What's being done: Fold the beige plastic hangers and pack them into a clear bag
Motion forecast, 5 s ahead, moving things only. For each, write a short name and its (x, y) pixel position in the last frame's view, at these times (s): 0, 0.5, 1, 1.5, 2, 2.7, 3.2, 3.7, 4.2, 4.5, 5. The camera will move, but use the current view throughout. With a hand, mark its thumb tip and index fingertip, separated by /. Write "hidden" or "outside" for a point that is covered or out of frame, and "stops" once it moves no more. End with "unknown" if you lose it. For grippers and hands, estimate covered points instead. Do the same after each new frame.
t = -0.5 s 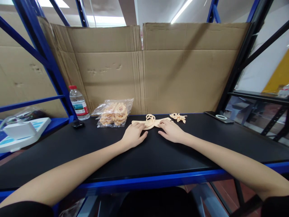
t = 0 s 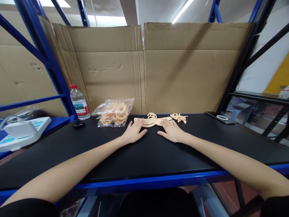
left hand: (146, 130)/(145, 121) (143, 132)/(145, 135) (143, 134)/(147, 135) (141, 133)/(145, 138) (144, 134)/(147, 135) (143, 133)/(148, 134) (143, 133)/(145, 135) (142, 133)/(141, 137) (143, 131)/(141, 137) (142, 130)/(141, 135) (142, 129)/(144, 125)
right hand: (158, 132)/(159, 123) (157, 138)/(153, 135) (157, 138)/(153, 135) (157, 138)/(153, 135) (157, 138)/(152, 135) (157, 138)/(152, 135) (157, 138)/(152, 135) (157, 138)/(152, 135) (157, 138)/(153, 135) (159, 135)/(154, 134) (181, 117)/(178, 117)

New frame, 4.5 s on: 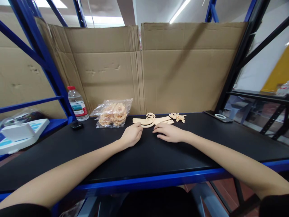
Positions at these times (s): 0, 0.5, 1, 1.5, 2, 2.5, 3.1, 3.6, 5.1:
beige plastic hanger: (154, 123) (154, 123) (153, 124) (152, 123) (152, 121) (151, 118) stops
beige hooked hanger arm: hidden hidden hidden hidden (180, 110) (174, 110) (172, 105) (175, 105) (174, 113)
left hand: (141, 130)/(140, 135) (141, 129)/(143, 125) (142, 130)/(144, 128) (140, 127)/(143, 128) (138, 126)/(142, 126) (139, 126)/(142, 126) stops
right hand: (158, 135)/(153, 133) (180, 117)/(177, 116) (180, 118)/(176, 119) (179, 114)/(176, 114) (183, 104)/(180, 104) (177, 104)/(175, 104) (175, 110)/(176, 107) (172, 115)/(173, 113) (171, 120)/(170, 119)

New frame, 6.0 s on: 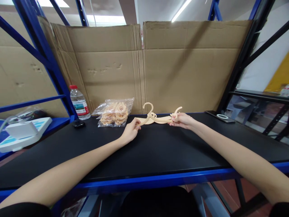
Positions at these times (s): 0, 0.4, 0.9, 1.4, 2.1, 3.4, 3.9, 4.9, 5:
beige plastic hanger: (150, 116) (146, 112) (151, 125) (152, 133) stops
beige plastic hanger: hidden (154, 120) (154, 120) (154, 120) (154, 120) (154, 121) (154, 121) (154, 116) (154, 114)
beige hooked hanger arm: (177, 112) (181, 109) (182, 127) (188, 132) (186, 131) stops
left hand: (139, 127)/(140, 125) (138, 124)/(139, 122) (137, 130)/(137, 129) (136, 137)/(137, 137) (134, 136)/(134, 135) (137, 125)/(139, 123) (138, 125)/(139, 124) (140, 122)/(137, 121) (140, 121)/(137, 121)
right hand: (171, 120)/(173, 119) (173, 110)/(171, 110) (184, 127)/(183, 125) (187, 134)/(187, 131) (185, 133)/(185, 130) (175, 120)/(174, 118) (175, 117)/(174, 118) (180, 105)/(179, 105) (180, 104)/(179, 105)

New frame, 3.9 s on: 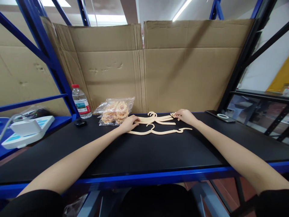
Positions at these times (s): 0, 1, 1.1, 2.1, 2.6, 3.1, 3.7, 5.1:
beige plastic hanger: (154, 120) (154, 115) (154, 113) (149, 111) (151, 115) (152, 116) (153, 116) (155, 119)
beige hooked hanger arm: hidden (177, 110) (177, 109) (183, 105) (185, 107) (181, 111) (180, 111) (190, 107)
left hand: (138, 124)/(140, 123) (140, 121)/(137, 120) (140, 120)/(137, 119) (134, 122)/(137, 119) (135, 124)/(139, 121) (135, 124)/(139, 121) (136, 124)/(139, 122) (135, 126)/(134, 126)
right hand: (175, 116)/(174, 117) (180, 104)/(179, 105) (180, 104)/(179, 104) (173, 111)/(176, 111) (175, 116)/(177, 114) (174, 118)/(175, 118) (174, 121)/(177, 119) (186, 109)/(184, 109)

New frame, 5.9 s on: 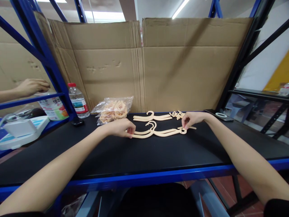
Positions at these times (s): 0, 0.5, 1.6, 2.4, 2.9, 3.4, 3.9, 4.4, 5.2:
left hand: (132, 137)/(132, 138) (133, 138)/(134, 135) (137, 130)/(138, 131) (134, 129)/(134, 130) (133, 129)/(132, 130) (133, 129)/(133, 130) (130, 130)/(130, 131) (131, 130)/(131, 131) (132, 125)/(133, 125)
right hand: (186, 130)/(184, 129) (170, 136)/(165, 128) (170, 130)/(168, 129) (180, 129)/(176, 126) (181, 130)/(177, 126) (181, 130)/(173, 124) (181, 132)/(175, 127) (181, 132)/(179, 126) (175, 120)/(174, 121)

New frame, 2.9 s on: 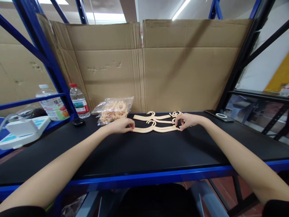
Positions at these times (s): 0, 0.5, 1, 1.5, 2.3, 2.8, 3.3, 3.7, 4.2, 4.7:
beige plastic hanger: (153, 119) (153, 119) (153, 119) (153, 119) (153, 119) (153, 119) (152, 109) (149, 108) (148, 109) (149, 112)
left hand: (133, 129)/(132, 130) (133, 130)/(133, 130) (130, 131)/(130, 131) (131, 131)/(131, 131) (132, 126)/(133, 125) (133, 124)/(134, 122) (134, 117)/(134, 112) (138, 118)/(139, 114) (137, 119)/(138, 119) (139, 121)/(139, 121)
right hand: (181, 131)/(177, 127) (181, 131)/(173, 124) (181, 132)/(175, 128) (181, 132)/(179, 127) (175, 121)/(174, 121) (168, 123)/(168, 124) (170, 114)/(170, 115) (169, 114)/(169, 115) (180, 104)/(179, 107) (185, 116)/(180, 116)

